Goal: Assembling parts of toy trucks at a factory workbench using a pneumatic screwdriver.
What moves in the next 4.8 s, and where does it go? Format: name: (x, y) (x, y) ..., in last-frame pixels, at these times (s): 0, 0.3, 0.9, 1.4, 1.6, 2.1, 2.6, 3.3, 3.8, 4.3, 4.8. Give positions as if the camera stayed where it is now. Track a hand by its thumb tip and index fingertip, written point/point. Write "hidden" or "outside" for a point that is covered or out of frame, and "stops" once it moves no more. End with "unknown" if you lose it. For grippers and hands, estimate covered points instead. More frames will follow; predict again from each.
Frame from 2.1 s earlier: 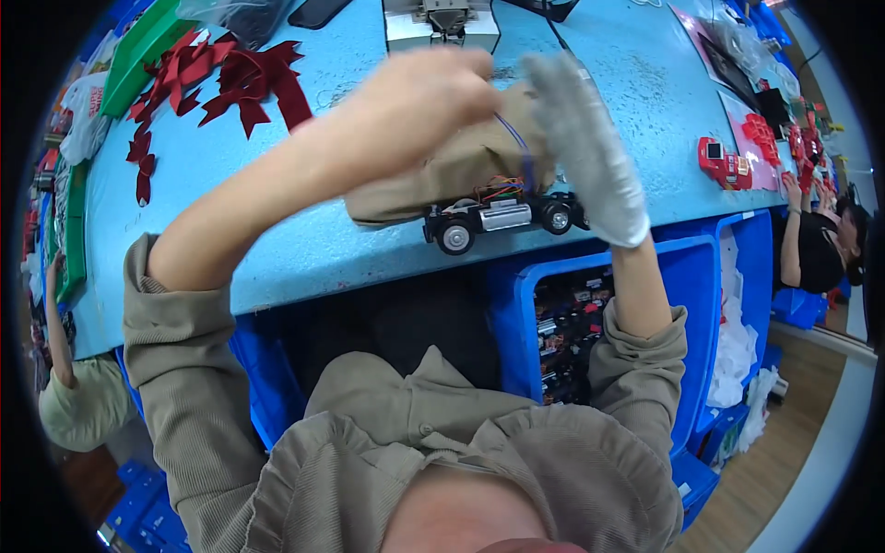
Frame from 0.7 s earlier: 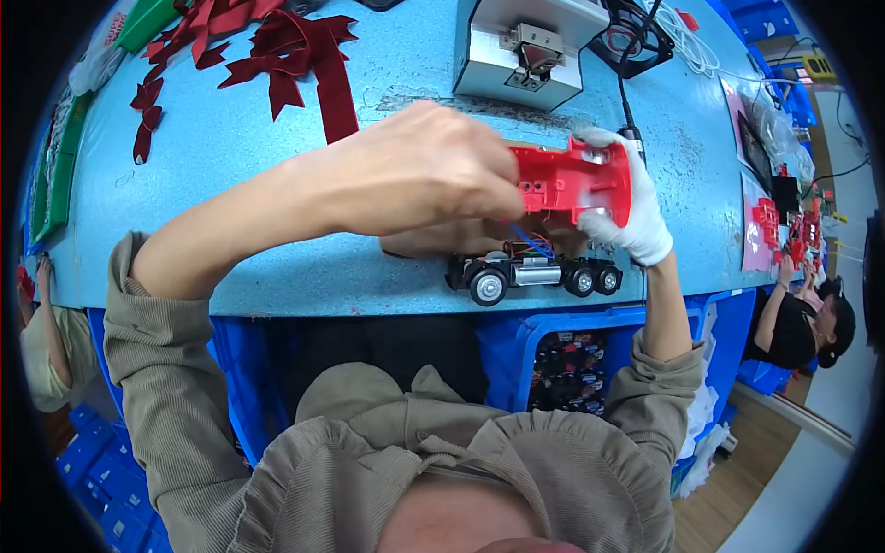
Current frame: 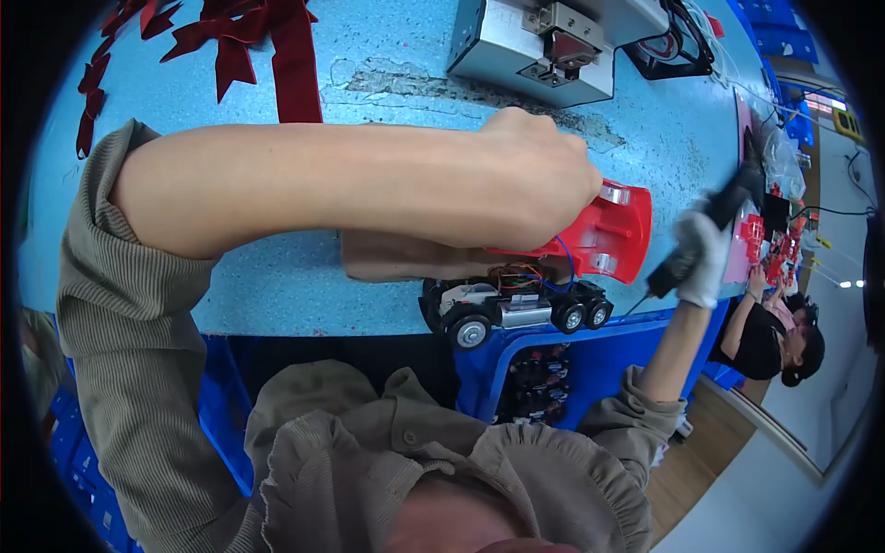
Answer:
black electric screwdriver: (702, 232) (802, 247) (725, 25) (796, 293) (734, 374) (702, 330) (715, 333) (716, 360) (768, 23) (742, 276) (762, 305)
red toy truck cab: (595, 232) (599, 230) (612, 241) (607, 231) (612, 231) (621, 218) (625, 208) (559, 197) (570, 220) (562, 219) (553, 219)
left hand: (522, 217)/(540, 193) (510, 218)/(536, 194) (512, 236)/(539, 216) (526, 227)/(547, 199) (531, 235)/(554, 202) (541, 237)/(560, 200) (545, 215)/(567, 188) (500, 229)/(544, 155) (493, 242)/(533, 168) unknown

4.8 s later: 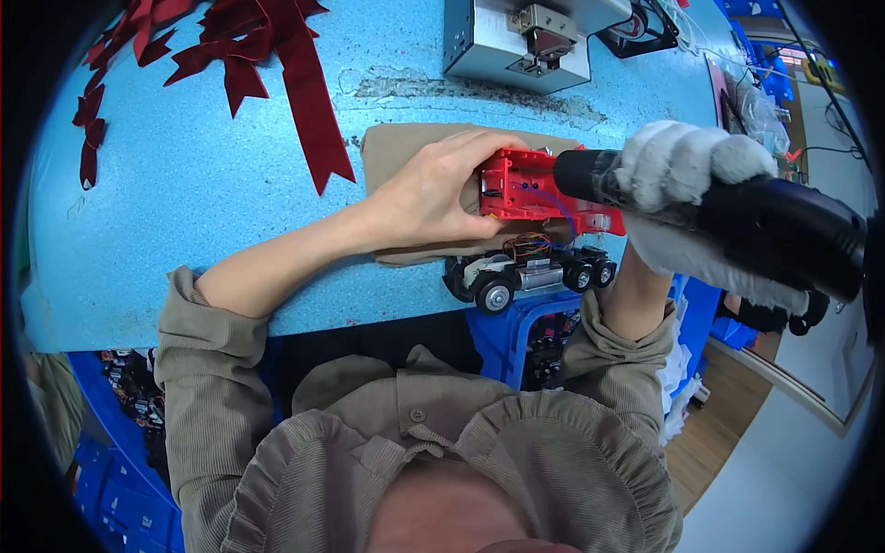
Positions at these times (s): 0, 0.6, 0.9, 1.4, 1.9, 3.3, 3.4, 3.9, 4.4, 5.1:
black electric screwdriver: (712, 214) (737, 309) (666, 164) (633, 198) stops
black toy truck chassis: (530, 272) (530, 272) (530, 272) (512, 287) (236, 289) (38, 242) stops
red toy truck cab: (546, 191) (533, 212) (567, 216) (450, 331) hidden hidden hidden hidden hidden hidden
black toy truck chassis: hidden hidden hidden hidden hidden (637, 343) (635, 336) (484, 254) (511, 281) (511, 281)
red toy truck cab: hidden hidden hidden hidden hidden hidden hidden hidden (739, 236) (730, 208)
left hand: (504, 219)/(524, 151) (511, 207)/(532, 140) (508, 208)/(521, 145) (398, 271)/(481, 228) (172, 287)/(180, 256) (516, 378)/(516, 351) (547, 338)/(545, 312) (417, 290)/(419, 225) (429, 171)/(445, 165) (343, 168)/(348, 159)
right hand: (773, 325)/(732, 180) (747, 356)/(730, 185) (638, 153)/(653, 156) (541, 277)/(567, 259) (326, 350)/(308, 349) (656, 376)/(653, 324) (652, 368)/(657, 291) (532, 263)/(571, 213) (596, 276)/(624, 241) (699, 180)/(701, 171)

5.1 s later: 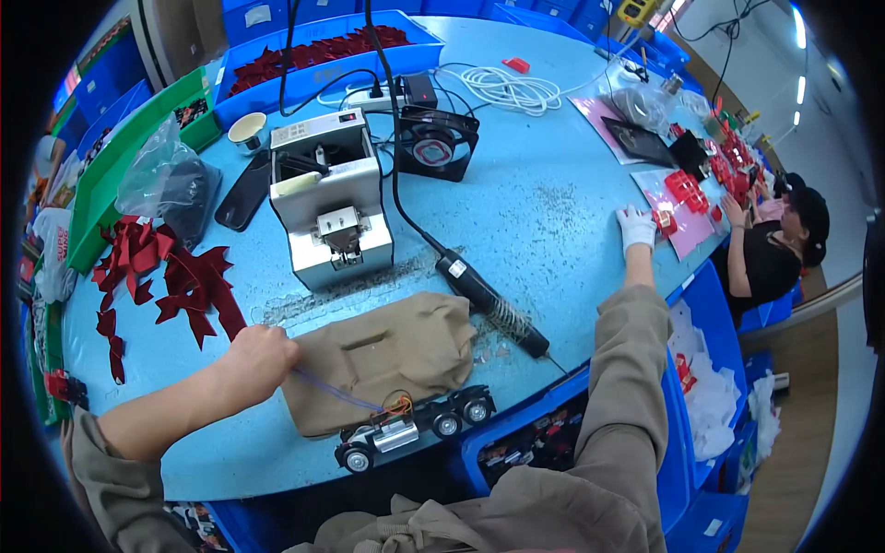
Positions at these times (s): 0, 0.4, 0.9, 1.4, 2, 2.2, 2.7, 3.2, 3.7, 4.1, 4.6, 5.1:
black electric screwdriver: (492, 304) (492, 304) (492, 304) (492, 304) (399, 192) (278, 164) (276, 164) (396, 268) (433, 381) (403, 376) (375, 380) (323, 389)
red toy truck cab: (662, 221) (599, 215) (370, 360) (412, 335) (335, 344) (350, 337) (395, 356) (396, 362) (352, 357) (343, 354) (346, 353) (290, 378)
left hand: (276, 373)/(277, 367) (296, 325)/(296, 321) (335, 354)/(341, 338) (376, 350)/(374, 342) (381, 353)/(380, 342) (388, 346)/(385, 341) (410, 327)/(408, 322) (409, 335)/(409, 325) (388, 346)/(391, 332) (388, 349)/(391, 330) (392, 349)/(398, 331) (377, 390)/(369, 311)
right hand: (626, 219)/(623, 210) (600, 225)/(612, 202) (440, 361)/(425, 281) (498, 305)/(500, 266) (649, 77)/(520, 37) (482, 36)/(377, 76) (471, 81)/(367, 114) (590, 246)/(474, 182) (647, 430)/(516, 350) (608, 416)/(483, 340) (585, 425)/(446, 337) (536, 437)/(386, 343)

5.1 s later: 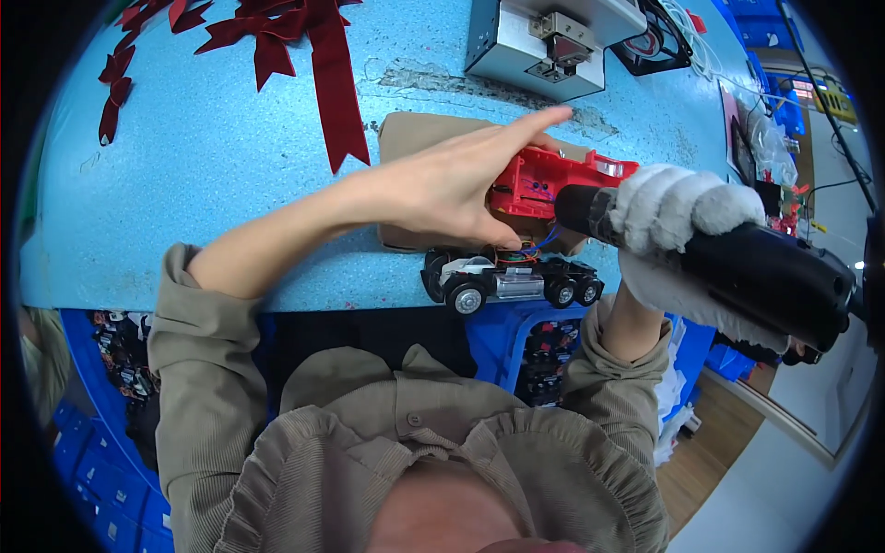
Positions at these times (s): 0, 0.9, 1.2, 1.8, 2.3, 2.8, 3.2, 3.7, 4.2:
black electric screwdriver: (705, 256) (731, 113) (722, 224) (716, 220) (722, 215) (698, 178) (661, 191) (631, 202) (631, 202)
black toy truck chassis: (512, 279) (512, 279) (512, 279) (512, 279) (512, 279) (512, 279) (512, 279) (487, 300) (253, 232)
red toy truck cab: (553, 184) (563, 186) (566, 186) (573, 195) (565, 228) (579, 217) (568, 216) (545, 365) (145, 242)
left hand: (522, 227)/(570, 142) (518, 220)/(539, 153) (519, 217)/(539, 149) (524, 223)/(545, 157) (540, 234)/(559, 173) (542, 202)/(554, 145) (537, 195)/(550, 135) (530, 257)/(576, 202) (209, 250)/(213, 222)
right hand: (763, 369)/(712, 227) (836, 199)/(755, 81) (785, 346)/(760, 228) (780, 314)/(743, 201) (788, 291)/(758, 244) (776, 271)/(787, 244) (645, 169)/(652, 155) (550, 294)/(569, 250) (277, 308)/(252, 306)

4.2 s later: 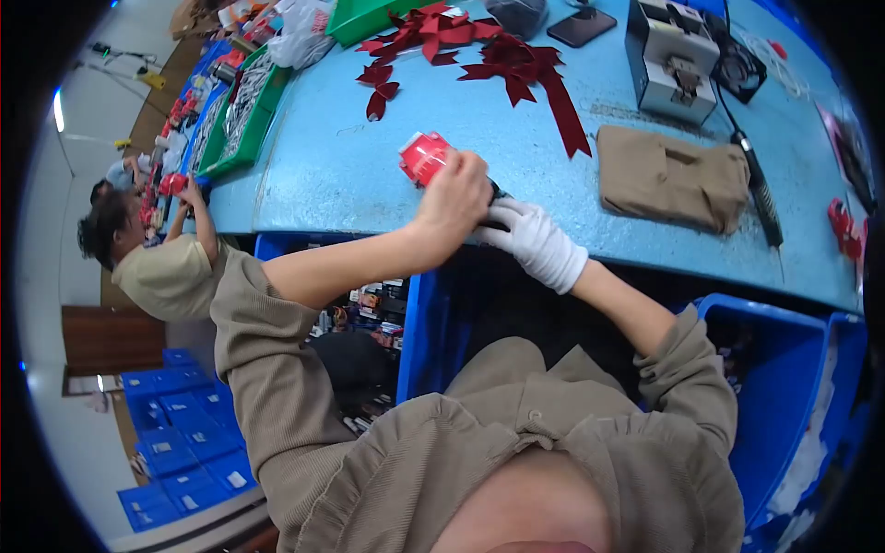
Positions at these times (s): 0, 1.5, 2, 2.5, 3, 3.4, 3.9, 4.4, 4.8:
black toy truck chassis: (491, 200) (295, 141) stops
red toy truck cab: (426, 159) (263, 142) stops
black toy truck chassis: hidden hidden (670, 406) (790, 282) (675, 114) (695, 248) stops
red toy truck cab: (843, 228) (843, 228) (843, 228) (843, 228) (843, 228) (843, 228) (823, 202) (793, 149) (714, 101)
small red ribbon bows: (378, 88) (495, 89) (490, 89) (485, 90) stops
left hand: (460, 196)/(470, 176) (490, 96)/(476, 89) (513, 84)/(518, 69) (716, 232)/(722, 249) (629, 157)/(634, 98) (635, 214)/(661, 187) (593, 154)/(596, 153) (647, 122)/(644, 116) (675, 152)/(683, 141)
right hand: (507, 243)/(491, 233) (642, 410)/(646, 411) (670, 418)/(677, 416) (780, 324)/(799, 307) (728, 257)/(750, 218) (721, 269)/(732, 239) (820, 217)/(825, 189) (810, 175)/(826, 144) (718, 199)/(723, 130)

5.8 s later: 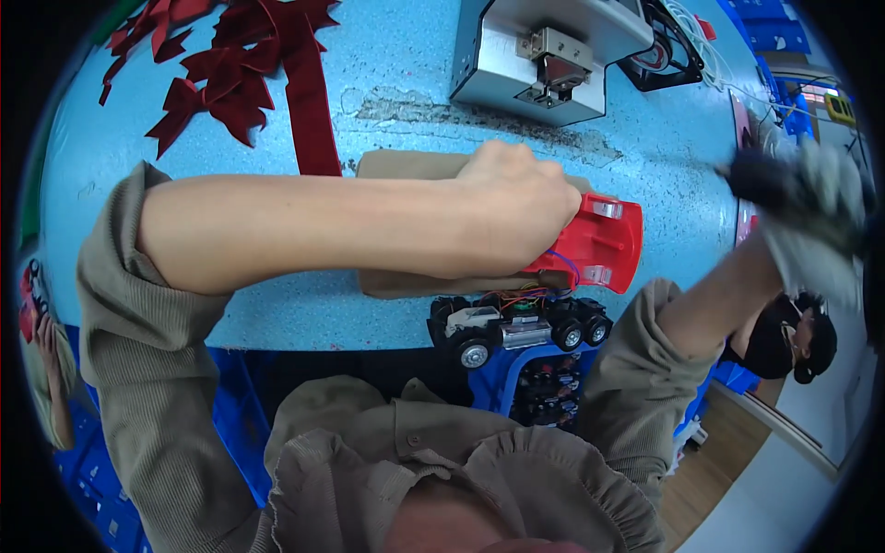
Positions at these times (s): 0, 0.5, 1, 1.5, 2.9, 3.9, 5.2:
black electric screwdriver: (795, 194) (739, 84) (745, 337) (686, 340) (722, 256) (711, 222) (630, 327)
black toy truck chassis: (519, 328) (519, 328) (519, 328) (519, 328) (519, 328) (519, 328) (122, 239)
red toy truck cab: (592, 243) (595, 240) (595, 241) (590, 237) (553, 234) (552, 250) (45, 267)
left hand: (523, 225)/(521, 215) (529, 227)/(527, 214) (536, 233)/(542, 212) (532, 232)/(543, 211) (504, 259)/(537, 182) (518, 271)/(538, 193) (101, 242)/(109, 196)

